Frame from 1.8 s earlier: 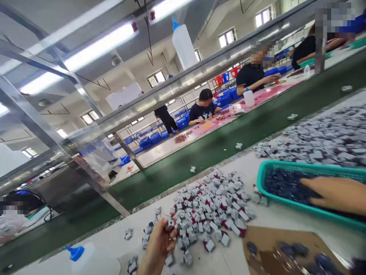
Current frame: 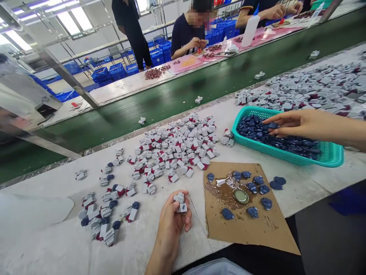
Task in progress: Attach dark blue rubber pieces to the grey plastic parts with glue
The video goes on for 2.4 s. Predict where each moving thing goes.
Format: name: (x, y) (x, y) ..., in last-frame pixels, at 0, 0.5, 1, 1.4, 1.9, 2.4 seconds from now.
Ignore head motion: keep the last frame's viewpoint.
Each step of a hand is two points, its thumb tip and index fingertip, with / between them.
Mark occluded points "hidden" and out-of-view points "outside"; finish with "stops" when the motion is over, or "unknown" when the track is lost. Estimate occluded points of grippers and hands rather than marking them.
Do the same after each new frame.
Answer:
grey plastic part: (181, 202) (185, 207) (190, 208) (202, 208) (207, 214) (217, 222)
dark blue rubber piece: hidden (270, 189) (266, 199) (251, 200) (233, 200) (226, 218)
left hand: (181, 198)/(187, 193) (186, 201)/(193, 198) (192, 204)/(198, 200) (209, 210)/(201, 195) (217, 222)/(205, 205) (230, 233)/(216, 211)
right hand: (272, 128)/(264, 124) (258, 179)/(256, 192) (258, 204)/(255, 201) (255, 194)/(243, 195) (237, 201)/(245, 209) (227, 216)/(242, 230)

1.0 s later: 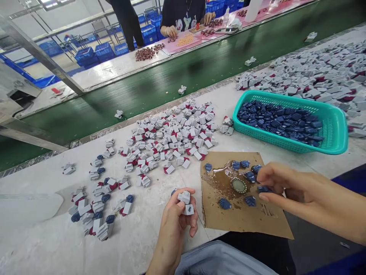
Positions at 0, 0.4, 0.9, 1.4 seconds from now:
grey plastic part: (186, 202) (199, 202) (204, 209) (216, 217)
dark blue rubber piece: (264, 189) (249, 191) (231, 192) (225, 213)
left hand: (188, 198)/(194, 193) (207, 204)/(197, 188) (215, 216)/(202, 199) (229, 227)/(215, 206)
right hand: (257, 195)/(253, 191) (253, 185)/(240, 185) (236, 193)/(243, 201) (227, 212)/(242, 225)

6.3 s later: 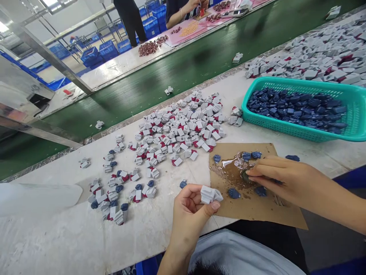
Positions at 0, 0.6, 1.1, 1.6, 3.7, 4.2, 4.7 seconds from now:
grey plastic part: (210, 196) (226, 208) (233, 216) (227, 207) hidden (138, 204) (138, 204)
dark blue rubber piece: (245, 175) (244, 202) (249, 215) hidden hidden (144, 197) (144, 197)
grey plastic part: hidden hidden hidden hidden (192, 160) (215, 196) (207, 199)
left hand: (223, 201)/(211, 193) (244, 222)/(226, 203) (243, 225)/(238, 212) (223, 197)/(236, 188) (195, 156)/(193, 153) (214, 192)/(215, 187) (217, 205)/(204, 188)
right hand: (253, 176)/(250, 182) (243, 209)/(244, 205) (240, 168)/(226, 182) (209, 155)/(206, 195) unknown

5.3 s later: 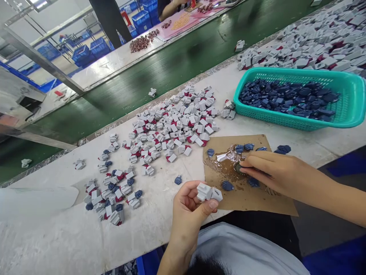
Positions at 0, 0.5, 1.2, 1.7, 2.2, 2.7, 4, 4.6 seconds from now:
grey plastic part: (209, 193) (218, 201) (227, 212) (221, 205) hidden hidden hidden hidden
dark blue rubber piece: (238, 167) (251, 177) (235, 201) (234, 206) hidden hidden hidden hidden
dark blue rubber piece: (178, 180) (178, 180) (178, 180) (178, 180) (178, 180) (178, 180) (189, 156) (166, 189)
left hand: (220, 200)/(207, 187) (234, 209)/(214, 194) (238, 219)/(226, 202) (228, 209)/(230, 198) (204, 192)/(214, 187) (136, 197)/(133, 189) (106, 121)/(109, 123) (107, 128)/(104, 131)
right hand: (245, 170)/(246, 173) (246, 180)/(251, 177) (239, 210)/(243, 215) (189, 150)/(185, 179) (183, 154)/(184, 188) (192, 188)/(191, 181) (188, 159)/(185, 162) (172, 193)/(166, 194)

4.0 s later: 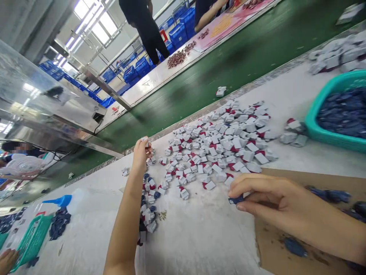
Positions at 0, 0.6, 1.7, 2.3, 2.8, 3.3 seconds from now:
dark blue rubber piece: (236, 199) (202, 223) (206, 221) stops
grey plastic part: (146, 143) (144, 150) (164, 172) (247, 232) (263, 236) (265, 247)
left hand: (146, 138)/(148, 138) (149, 149)/(145, 149) (171, 175)/(162, 171) (264, 242)/(246, 219) (276, 244)/(263, 229) (289, 266)/(261, 239)
right hand: (235, 201)/(229, 202) (209, 228)/(202, 227) outside outside/(361, 234) unknown

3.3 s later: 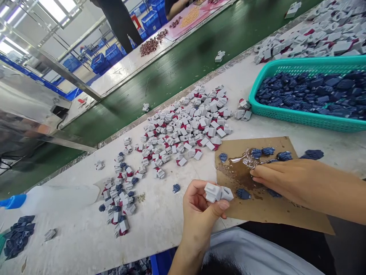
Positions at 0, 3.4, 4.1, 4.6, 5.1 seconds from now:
grey plastic part: hidden (163, 175) (215, 194) (229, 206) (234, 205)
dark blue rubber piece: hidden (345, 109) (293, 158) (249, 200) (243, 200)
left hand: (231, 200)/(216, 189) (164, 170)/(164, 169) (220, 195)/(214, 185) (245, 219)/(226, 196) (251, 218)/(234, 207)
right hand: (264, 175)/(266, 182) (335, 113)/(324, 109) (277, 176)/(253, 181) (257, 198)/(257, 200) (246, 211)/(250, 213)

